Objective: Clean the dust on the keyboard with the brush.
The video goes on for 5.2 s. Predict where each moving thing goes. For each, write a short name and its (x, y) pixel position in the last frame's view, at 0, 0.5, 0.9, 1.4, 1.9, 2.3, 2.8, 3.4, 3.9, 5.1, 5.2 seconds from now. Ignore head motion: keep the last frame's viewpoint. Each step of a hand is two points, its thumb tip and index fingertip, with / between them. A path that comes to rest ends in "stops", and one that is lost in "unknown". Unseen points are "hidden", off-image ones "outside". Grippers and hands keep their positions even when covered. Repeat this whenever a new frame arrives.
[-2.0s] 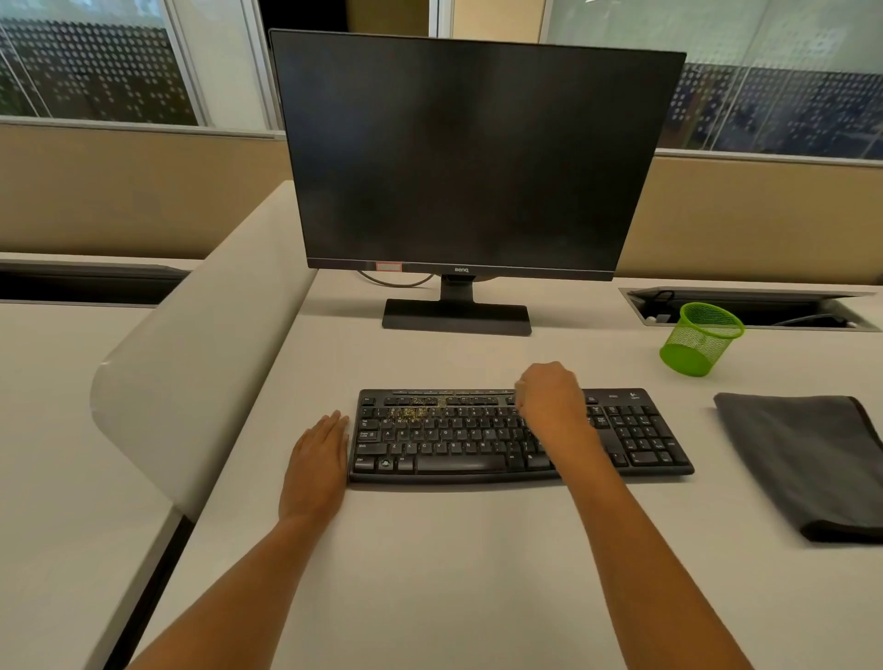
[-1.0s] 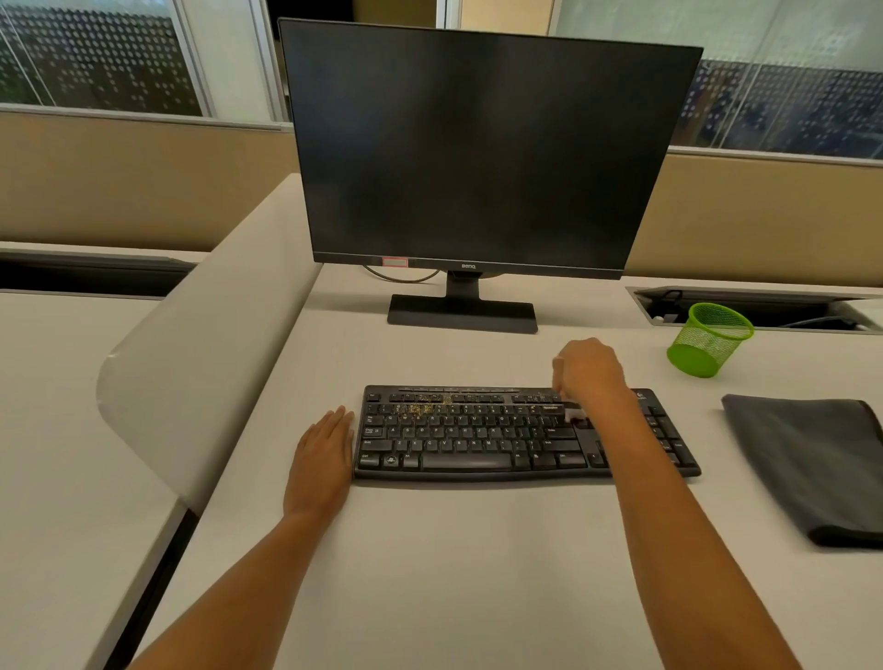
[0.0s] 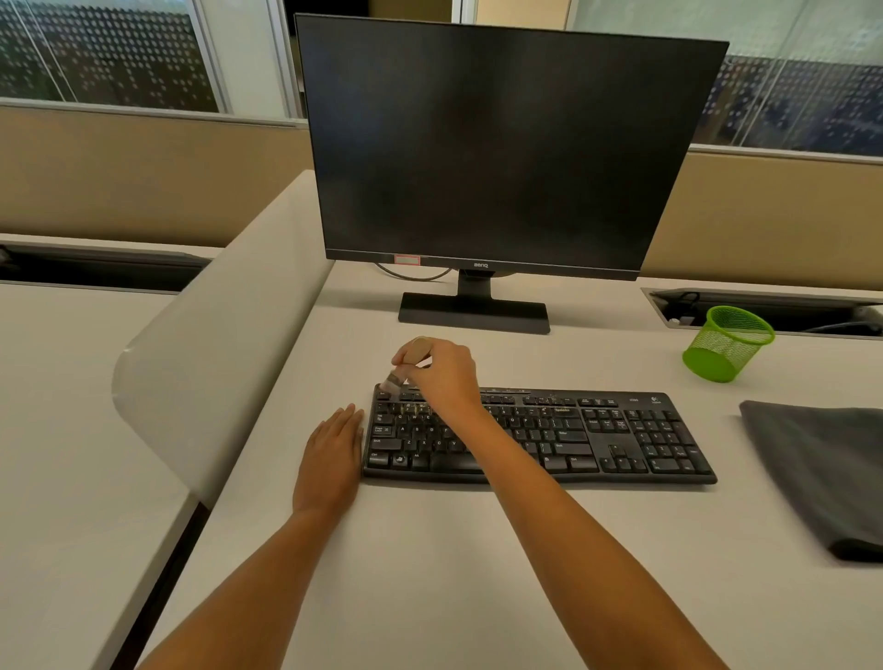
small wooden-handled brush: (402, 372) (384, 390) (456, 384) (409, 390) (422, 380) (421, 372) (416, 368) (428, 378) (392, 383) (511, 377) (482, 366)
right hand: (402, 369)/(395, 371) (383, 392)/(374, 392) (454, 369)/(453, 367) (409, 385)/(409, 384) (421, 376)/(417, 375) (422, 365)/(410, 366) (422, 360)/(407, 361) (425, 380)/(417, 376) (390, 387)/(386, 384) (507, 374)/(500, 370) (485, 363)/(478, 362)

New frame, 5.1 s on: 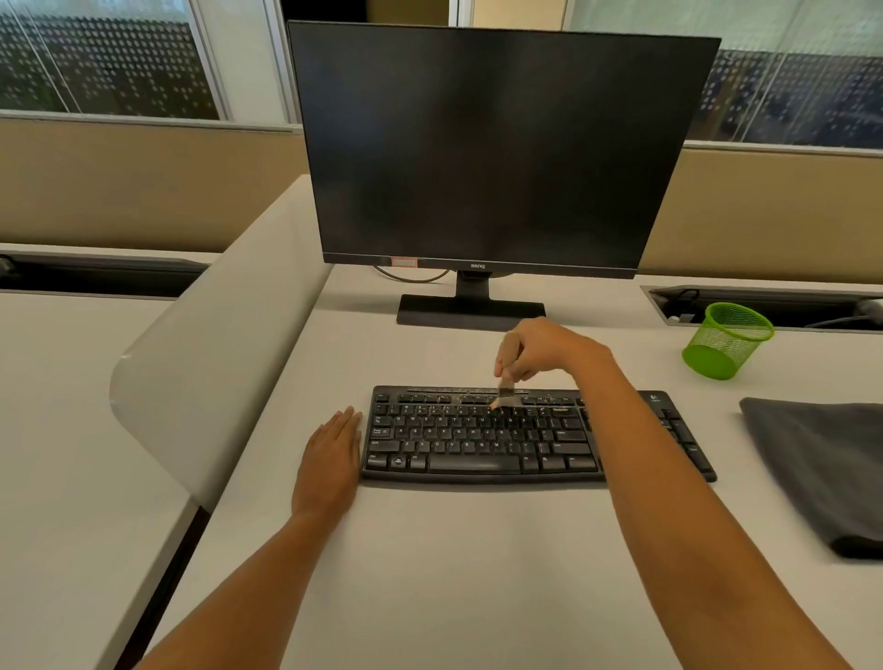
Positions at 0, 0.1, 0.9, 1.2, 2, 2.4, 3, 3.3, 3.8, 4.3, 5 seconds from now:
small wooden-handled brush: (508, 377) (478, 367) (552, 374) (504, 378) (565, 384) (592, 367) (563, 374) (565, 368) (570, 390) (600, 385) (598, 379)
left hand: (354, 430)/(358, 408) (355, 431)/(358, 408) (391, 440)/(387, 415) (459, 475)/(449, 448) (461, 478)/(450, 449) stops
right hand: (504, 375)/(497, 370) (481, 364)/(474, 363) (549, 373)/(546, 375) (502, 384)/(499, 384) (562, 390)/(560, 389) (606, 363)/(586, 365) (570, 364)/(558, 371) (573, 355)/(578, 365) (573, 382)/(576, 384) (609, 370)/(614, 379) (602, 369)/(604, 374)

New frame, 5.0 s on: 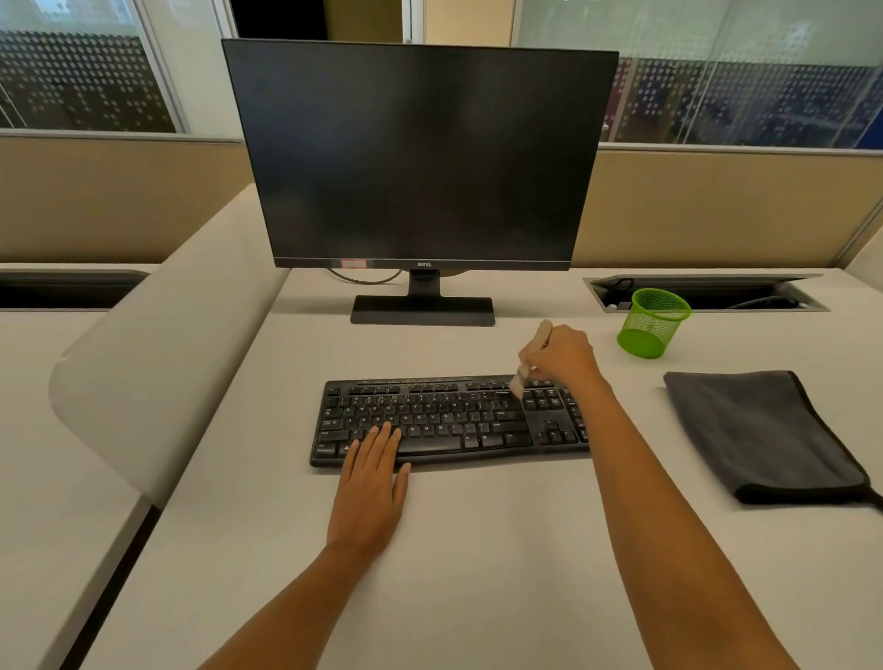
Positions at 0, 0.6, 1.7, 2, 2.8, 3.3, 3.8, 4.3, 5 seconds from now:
small wooden-handled brush: (530, 361) (547, 368) (559, 372) (537, 367) (545, 384) (549, 405) (547, 386) (429, 401) (416, 366)
right hand: (532, 351)/(536, 356) (546, 360)/(555, 368) (563, 349)/(571, 376) (541, 356)/(542, 367) (546, 376)/(557, 381) (548, 385)/(556, 401) (553, 372)/(553, 397) (426, 406)/(424, 410) (406, 352)/(422, 381)

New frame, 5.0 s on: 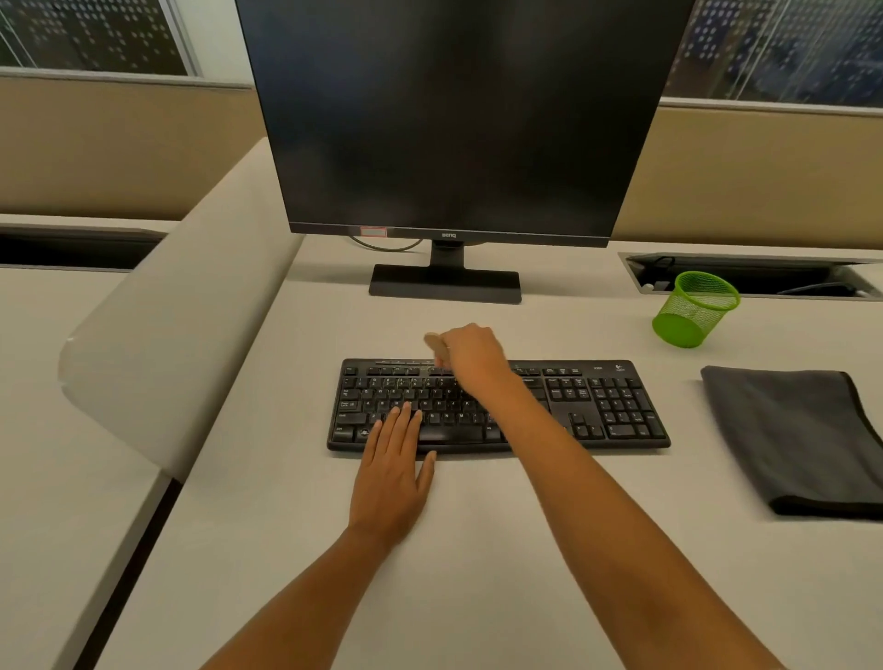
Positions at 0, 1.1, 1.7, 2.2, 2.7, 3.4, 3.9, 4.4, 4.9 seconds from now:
small wooden-handled brush: (439, 351) (366, 351) (360, 349) (369, 353) (373, 365) (394, 376) (428, 382) (340, 398) (349, 418)
left hand: (430, 450)/(414, 416) (321, 405)/(316, 379) stops
right hand: (428, 336)/(444, 366) (369, 357)/(366, 364) (363, 354)/(352, 356) (366, 360)/(359, 359) (371, 376)/(365, 377) (399, 372)/(391, 385) (423, 390)/(417, 387) (338, 396)/(347, 399) (338, 421)/(334, 420)

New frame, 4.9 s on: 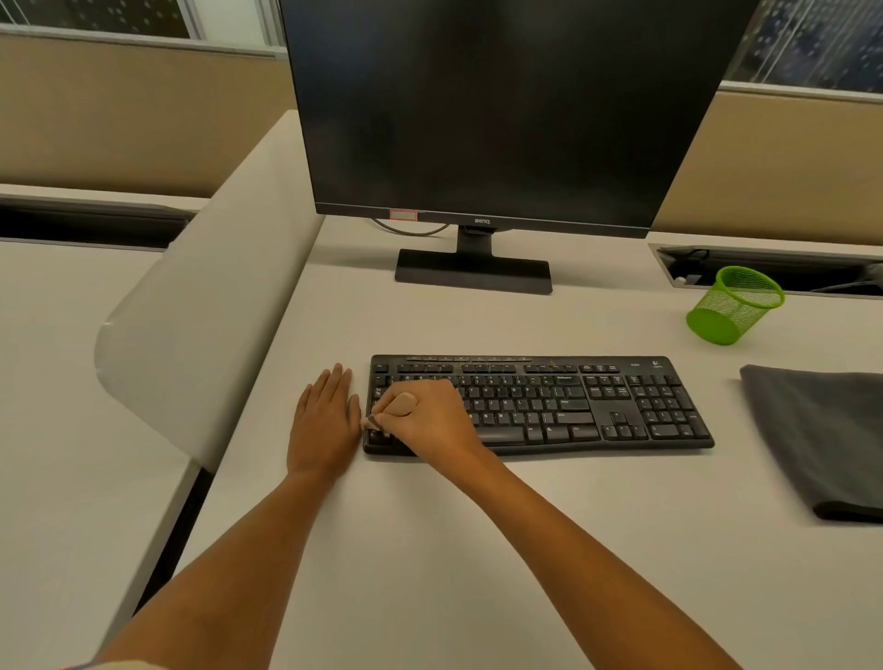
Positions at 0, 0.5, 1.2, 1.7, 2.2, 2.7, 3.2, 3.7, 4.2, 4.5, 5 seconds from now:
small wooden-handled brush: (389, 412) (395, 433) (389, 430) (405, 416) (459, 405) (453, 384) (510, 393) (451, 405) (548, 346) (423, 347) (416, 343)
right hand: (378, 414)/(374, 413) (381, 430)/(376, 433) (372, 433)/(370, 430) (383, 414)/(382, 414) (443, 410)/(440, 406) (448, 383)/(438, 393) (513, 393)/(497, 404) (444, 404)/(435, 416) (544, 334)/(561, 352) (424, 347)/(437, 356) (414, 340)/(419, 333)

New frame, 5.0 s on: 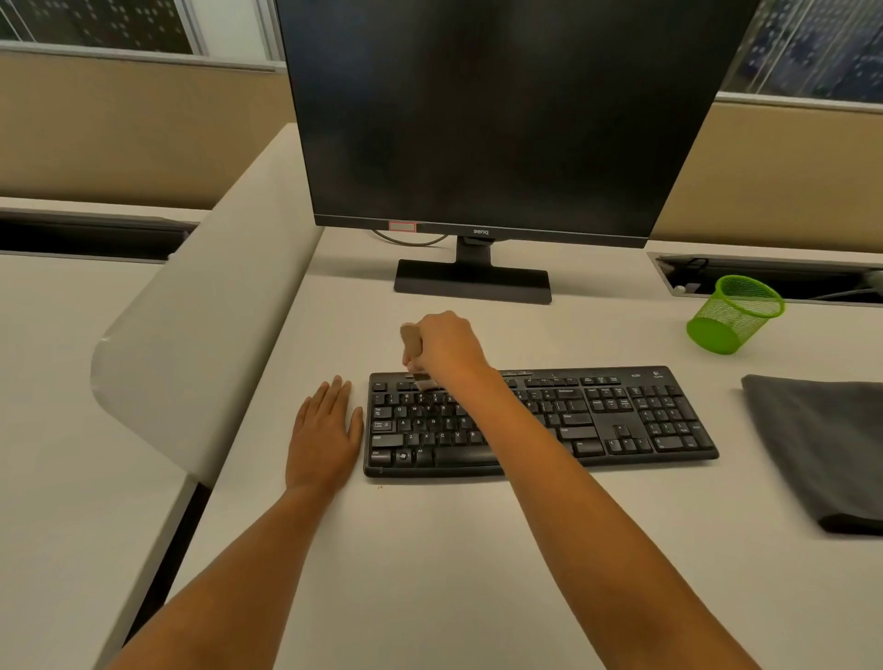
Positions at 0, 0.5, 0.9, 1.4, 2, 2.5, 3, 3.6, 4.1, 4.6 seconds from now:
small wooden-handled brush: (415, 355) (473, 319) (506, 334) (463, 321) (424, 346) (574, 324) (521, 316) (534, 347) (523, 333) (514, 348)
right hand: (413, 353)/(418, 345) (467, 317)/(472, 318) (499, 315)/(522, 343) (454, 325)/(454, 319) (424, 339)/(450, 364) (580, 300)/(579, 328) (520, 304)/(524, 316) (541, 333)/(544, 358) (524, 324)/(525, 340) (524, 322)/(524, 360)

